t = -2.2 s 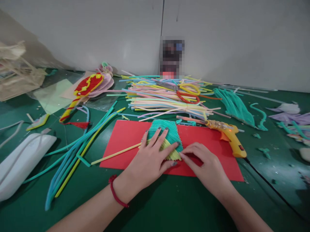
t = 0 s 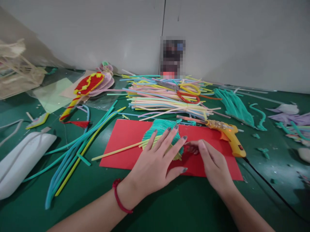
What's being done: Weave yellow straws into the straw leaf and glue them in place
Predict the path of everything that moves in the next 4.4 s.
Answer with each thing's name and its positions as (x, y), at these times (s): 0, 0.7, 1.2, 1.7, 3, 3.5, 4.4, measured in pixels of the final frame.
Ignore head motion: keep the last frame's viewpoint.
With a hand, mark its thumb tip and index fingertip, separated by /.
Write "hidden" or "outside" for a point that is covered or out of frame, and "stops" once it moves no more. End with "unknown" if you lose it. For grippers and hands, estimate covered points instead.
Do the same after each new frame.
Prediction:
yellow hot glue gun: (230, 133) (230, 133) (230, 133) (230, 133) (230, 133) (227, 130) (242, 134)
left hand: (184, 168)/(184, 141) (184, 171)/(178, 140) (170, 148)/(169, 130) (168, 146)/(168, 130) (172, 149)/(176, 137) (171, 148)/(174, 136) (169, 145)/(174, 137)
right hand: (198, 143)/(186, 144) (206, 138)/(192, 141) (199, 139)/(188, 143) (199, 139)/(188, 144) (213, 138)/(208, 140) (230, 133)/(227, 127) (213, 121)/(205, 120)

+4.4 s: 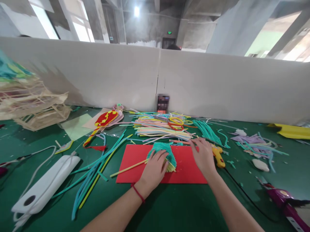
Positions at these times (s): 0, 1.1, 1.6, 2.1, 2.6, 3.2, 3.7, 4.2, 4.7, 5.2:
teal and yellow straw leaf: (163, 157) (163, 158) (161, 157) (162, 158) (161, 157) (161, 157) (162, 158) (170, 155) (182, 148) (167, 143)
long yellow straw: hidden (183, 108) (196, 113) (188, 148) (180, 153) (180, 161) (182, 160) (184, 155) (198, 151) (179, 149)
left hand: (167, 161)/(170, 155) (166, 162)/(170, 156) (174, 171)/(179, 167) (180, 179)/(183, 177) (171, 172)/(175, 163) (174, 174)/(176, 163) (173, 172)/(174, 161) (174, 182)/(181, 176) (171, 171)/(168, 152) (153, 146)/(150, 142)
right hand: (191, 142)/(188, 142) (174, 119)/(175, 120) (186, 126)/(189, 129) (186, 148)/(185, 152) (179, 154)/(179, 158) (176, 156)/(176, 161) (180, 154)/(179, 159) (182, 154)/(182, 160) (196, 150)/(195, 158) (181, 156)/(180, 163)

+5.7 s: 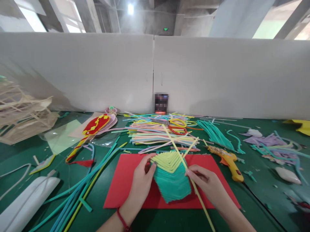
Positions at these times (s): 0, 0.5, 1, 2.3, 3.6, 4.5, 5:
long yellow straw: (189, 174) (186, 176) (188, 175) (197, 173) (197, 178) (196, 185) (195, 186)
left hand: (156, 161)/(156, 155) (152, 164)/(153, 154) (151, 164)/(155, 154) (161, 169)/(165, 176) (168, 178)/(173, 180) (172, 194)/(163, 171) (177, 194)/(162, 170)
right hand: (186, 171)/(185, 177) (185, 171)/(185, 176) (187, 170)/(182, 164) (183, 177)/(178, 175) (181, 180)/(179, 183) (174, 177)/(173, 179) (174, 178)/(172, 181)

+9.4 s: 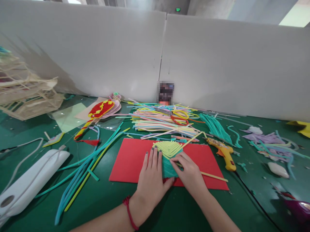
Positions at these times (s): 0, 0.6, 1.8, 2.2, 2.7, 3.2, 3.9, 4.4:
teal and yellow straw leaf: (169, 159) (168, 160) (167, 160) (167, 161) (168, 160) (170, 161) (171, 163) (171, 169)
long yellow straw: (191, 169) (193, 170) (190, 156) (176, 153) (185, 154) (183, 154) (183, 155) (186, 159)
left hand: (170, 176)/(161, 153) (172, 174)/(161, 153) (174, 174)/(161, 153) (175, 175)/(162, 153) (175, 175)/(162, 153) (171, 175)/(169, 155) (169, 169)/(167, 152) (149, 151)/(149, 153)
right hand: (173, 161)/(171, 163) (173, 160)/(170, 160) (173, 157)/(171, 159) (170, 157)/(170, 161) (180, 154)/(175, 152) (184, 165)/(182, 151) (181, 163)/(177, 150) (181, 163)/(179, 150)

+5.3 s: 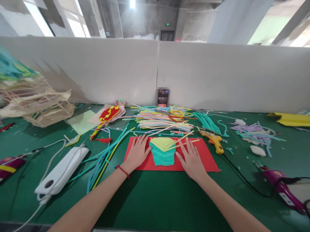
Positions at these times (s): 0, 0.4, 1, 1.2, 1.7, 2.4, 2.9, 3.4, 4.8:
long yellow straw: (176, 146) (176, 146) (176, 146) (175, 145) (175, 144) (174, 143) (174, 142) stops
red rectangular mat: (168, 154) (170, 161) stops
left hand: (150, 147)/(149, 137) (149, 151)/(148, 141) (151, 141)/(152, 143) (152, 143)/(153, 142) (162, 152)/(162, 152) (162, 153)/(162, 154) (162, 153)/(162, 155) (162, 153)/(161, 155) (168, 161)/(166, 151)
right hand: (177, 153)/(178, 141) (182, 155)/(183, 144) (179, 147)/(178, 148) (178, 150)/(176, 149) (179, 151)/(177, 150) (183, 149)/(181, 152) (183, 148)/(180, 148) (179, 148)/(178, 149) (178, 147)/(178, 151)

